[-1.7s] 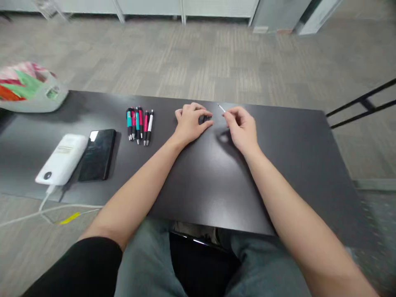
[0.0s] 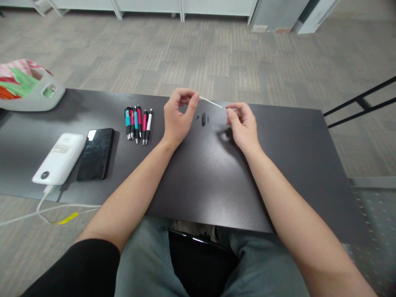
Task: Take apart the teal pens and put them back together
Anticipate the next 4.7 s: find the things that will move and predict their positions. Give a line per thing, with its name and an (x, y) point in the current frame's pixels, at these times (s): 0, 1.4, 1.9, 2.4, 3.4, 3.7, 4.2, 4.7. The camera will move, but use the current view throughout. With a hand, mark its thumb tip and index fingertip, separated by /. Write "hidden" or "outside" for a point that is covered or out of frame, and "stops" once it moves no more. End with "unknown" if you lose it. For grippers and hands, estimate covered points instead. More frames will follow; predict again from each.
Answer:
teal pen barrel: hidden hidden (232, 115) (234, 120) (228, 118) (226, 119) stops
white ink refill: (210, 101) (214, 120) stops
left hand: (200, 90)/(200, 95) (214, 135)/(220, 134) (213, 122)/(216, 119) (194, 99)/(189, 94) (197, 101)/(195, 98) (198, 101)/(195, 99) stops
right hand: (223, 104)/(224, 111) (225, 103)/(225, 112) (229, 99)/(223, 112) (225, 121)/(225, 117) (218, 125)/(221, 110) (217, 126)/(220, 112) (214, 128)/(216, 112) (218, 120)/(221, 105)

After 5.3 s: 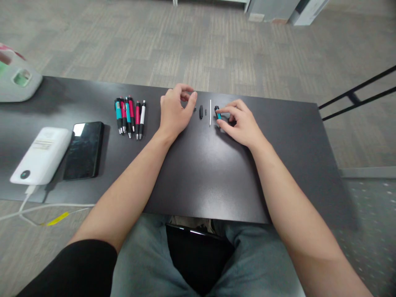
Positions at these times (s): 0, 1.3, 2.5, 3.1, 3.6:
teal pen barrel: (218, 115) (218, 115) (234, 101) (236, 104) (227, 112)
white ink refill: (210, 112) (210, 112) (212, 92) (208, 96) (211, 103)
left hand: (196, 92)/(193, 91) (208, 122)/(205, 120) (193, 83)/(194, 85) (190, 85)/(193, 90) (207, 93)/(204, 95)
right hand: (215, 123)/(214, 115) (215, 124)/(212, 112) (230, 92)/(233, 110) (225, 95)/(230, 109) (217, 109)/(221, 114)

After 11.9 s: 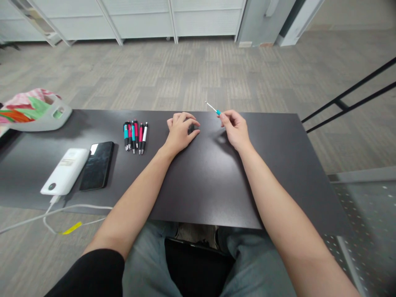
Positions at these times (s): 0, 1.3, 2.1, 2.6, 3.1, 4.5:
teal pen barrel: (220, 115) (216, 125) stops
white ink refill: (212, 107) (201, 119) stops
black pen grip section: (192, 128) (192, 128) (192, 128) (192, 128) (192, 128) (190, 113)
left hand: (196, 131)/(199, 128) (193, 110)/(188, 112) (192, 110)/(188, 111) (200, 115)/(195, 114) (197, 137)/(193, 123) (187, 105)/(185, 109)
right hand: (214, 110)/(219, 120) (205, 123)/(212, 127) stops

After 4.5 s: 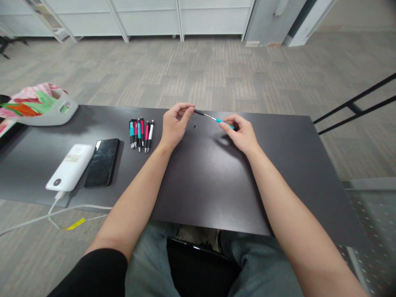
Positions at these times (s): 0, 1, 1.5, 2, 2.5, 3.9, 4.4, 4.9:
black pen grip section: (199, 112) (209, 120) (211, 121) (210, 122) (211, 123) (212, 126) (215, 117) (212, 120)
silver pen tip cone: (194, 126) hidden hidden hidden hidden hidden hidden (204, 117)
left hand: (196, 104)/(193, 108) (207, 115)/(204, 118) (210, 118)/(206, 119) (211, 118)/(205, 120) (211, 119)/(205, 121) (213, 123)/(204, 130) (202, 131)/(195, 124) (207, 118)/(202, 116)
right hand: (215, 123)/(223, 126) (212, 128)/(218, 127) (216, 123)/(219, 128) (213, 125)/(218, 127) (213, 124)/(217, 132) (211, 127)/(218, 132) (216, 120)/(223, 126) (214, 124)/(221, 126)

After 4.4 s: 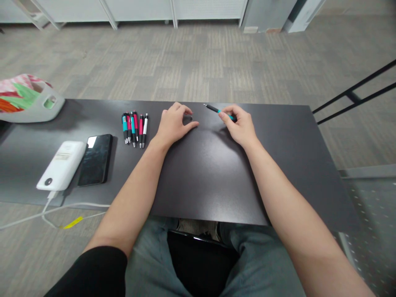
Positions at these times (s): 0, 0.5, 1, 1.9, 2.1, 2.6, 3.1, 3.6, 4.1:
teal pen barrel: (226, 116) (225, 117) (224, 119) (223, 120) (218, 120) (224, 123) (218, 121) (218, 119) (225, 111)
black pen grip section: (212, 108) (209, 111) (209, 113) (209, 115) (209, 115) (208, 117) (210, 118) (209, 117) (208, 111)
left hand: (199, 124)/(191, 117) (204, 110)/(198, 108) (206, 113)/(201, 110) (208, 114)/(201, 112) (209, 115)/(201, 113) (208, 109)/(200, 116) (213, 113)/(202, 121) (212, 112)/(200, 120) (209, 110)/(201, 116)
right hand: (214, 112)/(220, 118) (211, 116)/(218, 118) (211, 116)/(216, 120) (209, 117)/(216, 122) (210, 115)/(216, 125) (207, 120)/(215, 122) (209, 118)/(215, 125) (208, 118)/(214, 125) (218, 109)/(225, 110)

